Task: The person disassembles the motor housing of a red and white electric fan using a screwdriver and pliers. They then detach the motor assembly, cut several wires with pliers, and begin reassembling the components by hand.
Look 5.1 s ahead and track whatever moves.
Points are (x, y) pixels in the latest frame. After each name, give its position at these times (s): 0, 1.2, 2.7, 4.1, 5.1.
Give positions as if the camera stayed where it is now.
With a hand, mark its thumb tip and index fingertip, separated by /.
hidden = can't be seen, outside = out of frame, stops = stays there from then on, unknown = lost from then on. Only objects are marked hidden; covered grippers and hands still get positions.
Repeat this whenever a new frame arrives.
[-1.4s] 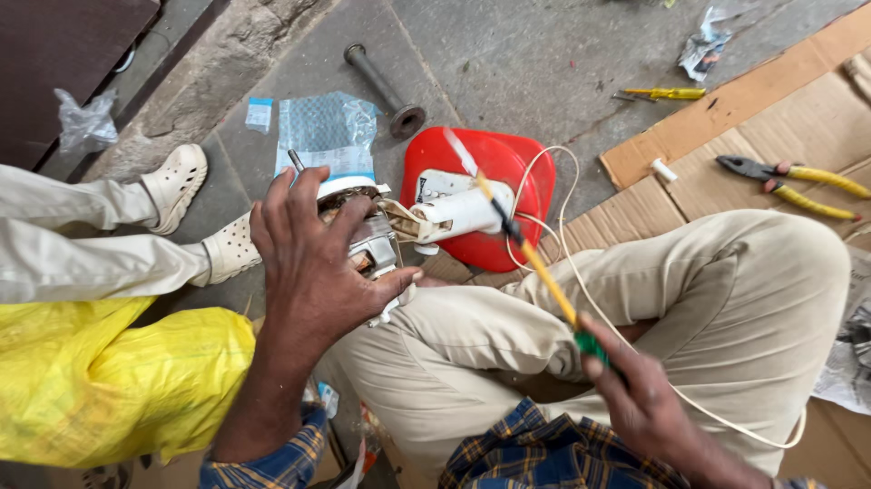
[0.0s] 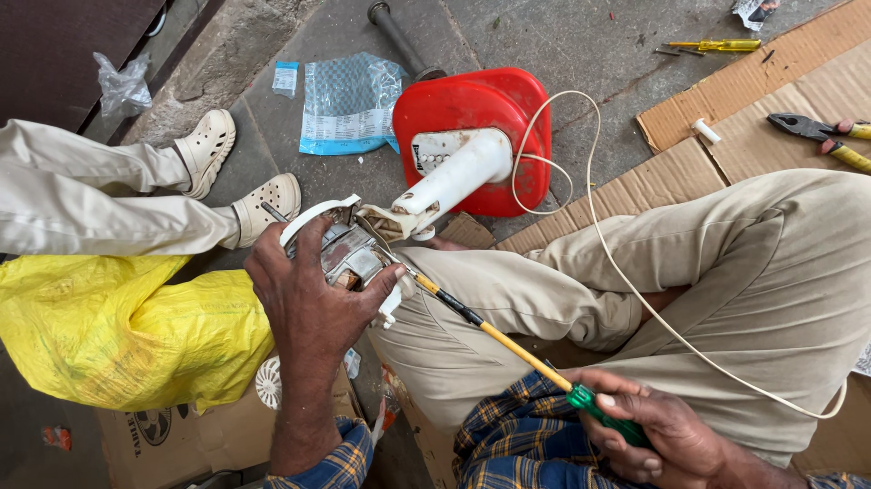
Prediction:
long screwdriver with green handle and yellow shaft: (514, 348) (509, 322) (521, 325) (550, 310) (611, 289)
left hand: (397, 276)/(328, 218) (394, 281)/(304, 257) (396, 279)/(302, 252) (450, 227)/(362, 211) (416, 251)/(323, 238)
right hand: (606, 399)/(559, 384) (582, 393)/(579, 342) (616, 388)/(601, 354) (714, 380)/(724, 351) (780, 381)/(806, 341)

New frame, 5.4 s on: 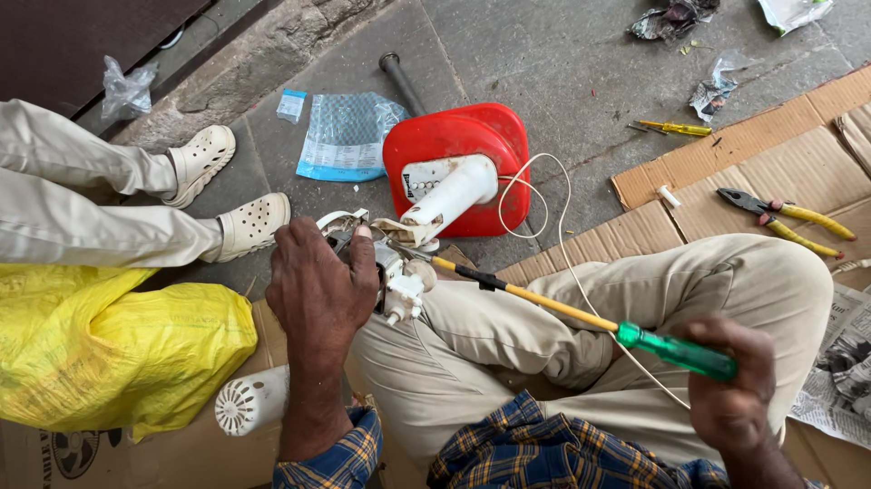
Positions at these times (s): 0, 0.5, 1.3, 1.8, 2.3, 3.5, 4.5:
red and white electric fan with exposed motor: (430, 213) (430, 217) (460, 171) (481, 144) (495, 137) (506, 132) (515, 125)
long screwdriver with green handle and yellow shaft: (572, 312) (573, 314) (653, 204) (652, 251) (651, 217) (622, 228) (633, 200)
left hand: (365, 233)/(317, 238) (365, 237)/(318, 237) (456, 117)/(415, 84) (511, 103)/(459, 37) (499, 111)/(479, 12) (492, 121)/(477, 15) (495, 111)/(464, 8)
right hand: (704, 371)/(710, 343) (684, 377)/(708, 349) (711, 300)/(712, 254) (740, 329)/(736, 283) (726, 282)/(724, 245) (704, 273)/(675, 274) (694, 230)/(673, 263)

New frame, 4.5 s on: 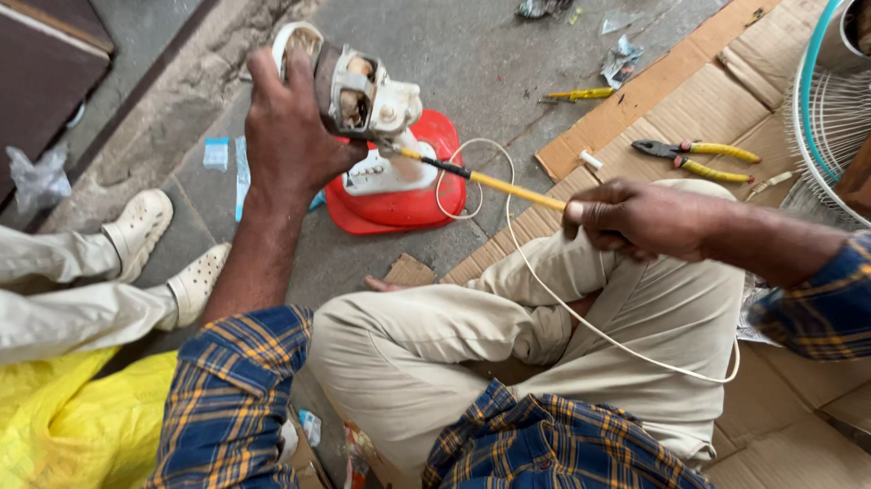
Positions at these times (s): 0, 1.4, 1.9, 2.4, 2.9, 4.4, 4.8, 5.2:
red and white electric fan with exposed motor: (388, 147) (393, 145) (387, 149) (386, 150) (389, 148) (432, 143) (436, 135) (437, 135)
long screwdriver with green handle and yellow shaft: (517, 192) (530, 142) (522, 169) (532, 165) (537, 161) (566, 153) stops
left hand: (368, 136)/(299, 52) (373, 128)/(297, 48) (365, 140)/(298, 42) (365, 142)/(297, 49) (369, 140)/(295, 47) (411, 117)/(357, 43) (416, 115)/(361, 41) (420, 121)/(360, 15)
right hand: (573, 209)/(566, 242) (575, 172)/(619, 154) (595, 198)/(591, 170) (678, 172)/(643, 164) (638, 195)/(673, 172) (716, 172)/(707, 166) (715, 171)/(699, 172) (732, 166)/(697, 171)

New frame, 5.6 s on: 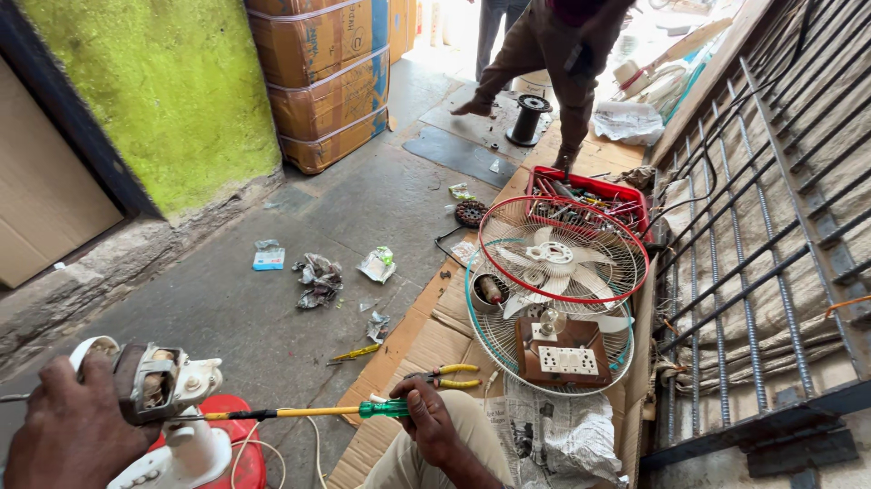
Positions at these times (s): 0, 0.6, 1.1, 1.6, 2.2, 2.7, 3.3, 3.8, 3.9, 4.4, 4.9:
red and white electric fan with exposed motor: (184, 432) (188, 433) (185, 431) (183, 430) (180, 429) (180, 431) (182, 425) (179, 431) (173, 435) (160, 442) (174, 420)
long screwdriver with green handle and yellow shaft: (302, 412) (308, 410) (311, 408) (315, 407) (318, 405) (318, 407) (320, 407) (339, 401) (384, 379) (427, 315) (427, 315)
left hand: (169, 413)/(92, 364) (175, 410)/(101, 361) (179, 413)/(107, 355) (182, 411)/(110, 352) (175, 419)/(109, 348) (184, 415)/(108, 351) (185, 411)/(109, 353) (172, 413)/(107, 352) (170, 418)/(106, 358) (147, 426)/(91, 361) (144, 401)/(87, 345)
right hand: (414, 391)/(395, 401) (411, 391)/(395, 402) (411, 390)/(394, 403) (404, 396)/(394, 403) (403, 394)/(394, 402) (398, 400)/(394, 405) (397, 401)/(394, 407) (426, 383)/(413, 390) (468, 366)/(455, 373) (416, 375)/(419, 362) (166, 446)/(168, 413)

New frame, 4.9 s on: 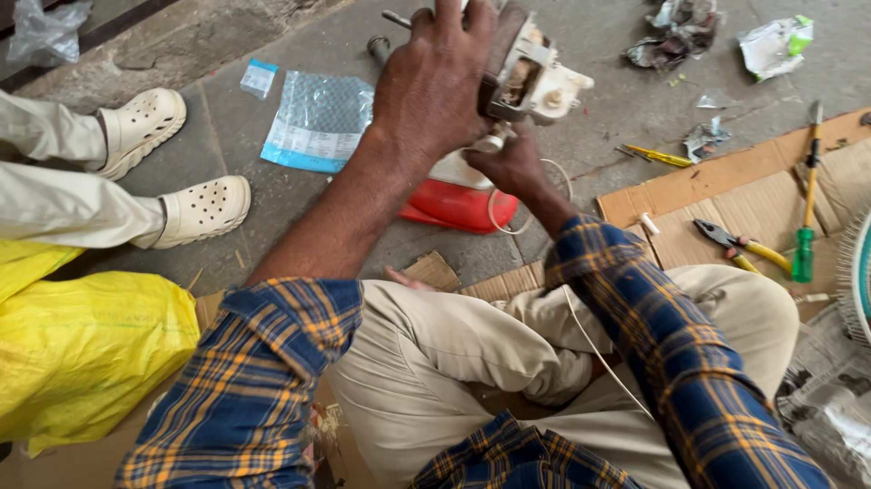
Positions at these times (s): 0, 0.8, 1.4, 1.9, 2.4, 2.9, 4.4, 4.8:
red and white electric fan with exposed motor: (490, 139) (538, 150) (530, 182) (557, 183) (561, 181) (553, 178) (543, 180) (543, 180)
small yellow tester screwdriver: (660, 156) (660, 156) (660, 156) (663, 108) (613, 191) (565, 189) (581, 184) (570, 186)
left hand: (487, 103)/outside (539, 135)/(491, 16) (524, 190)/(473, 83) (524, 189)/(483, 86) (522, 184)/(481, 79) (519, 185)/(478, 86) (515, 188)/(467, 85) (513, 188)/(471, 83)
right hand: (463, 156)/(473, 124) (523, 171)/(543, 136) (673, 136)/(659, 111) (687, 117)/(697, 102) (656, 196)/(659, 181) (599, 197)/(600, 181) (614, 198)/(634, 182) (599, 188)/(605, 173)

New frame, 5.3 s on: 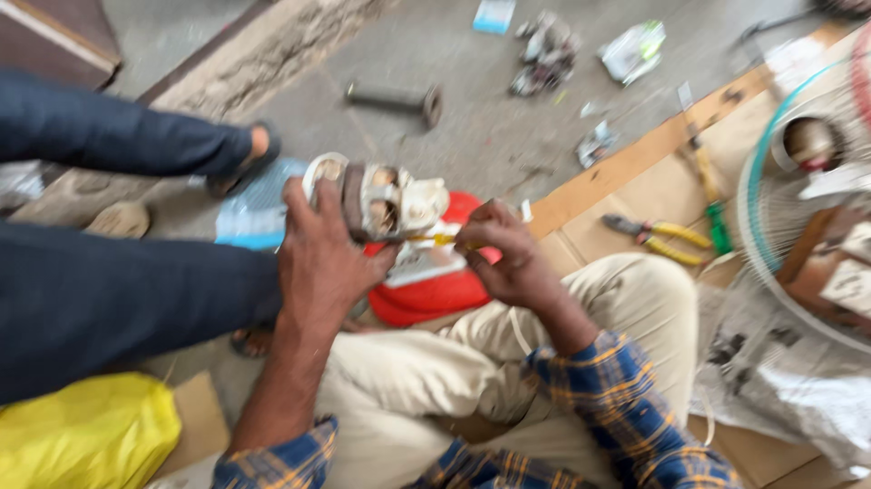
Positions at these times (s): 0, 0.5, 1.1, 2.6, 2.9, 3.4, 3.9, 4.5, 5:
red and white electric fan with exposed motor: (412, 239) (431, 240) (421, 242) (424, 245) (423, 245) (421, 244) (413, 237) (418, 237) (427, 244)
small yellow tester screwdriver: (438, 239) (461, 227) (449, 232) (454, 232) (454, 235) (464, 229) (457, 219) (458, 220) (467, 224)
left hand: (396, 248)/(332, 179) (407, 242)/(342, 165) (409, 244)/(344, 170) (409, 244)/(344, 168) (409, 245)/(344, 172) (407, 246)/(342, 170) (402, 235)/(338, 161) (403, 237)/(339, 159) (413, 244)/(334, 174)
right hand: (460, 250)/(459, 239) (470, 238)/(475, 222) (465, 244)/(469, 233) (470, 244)/(472, 233) (467, 240)/(471, 233) (473, 240)/(475, 225) (481, 225)/(482, 215) (468, 232)/(472, 212) (493, 228)/(487, 214)

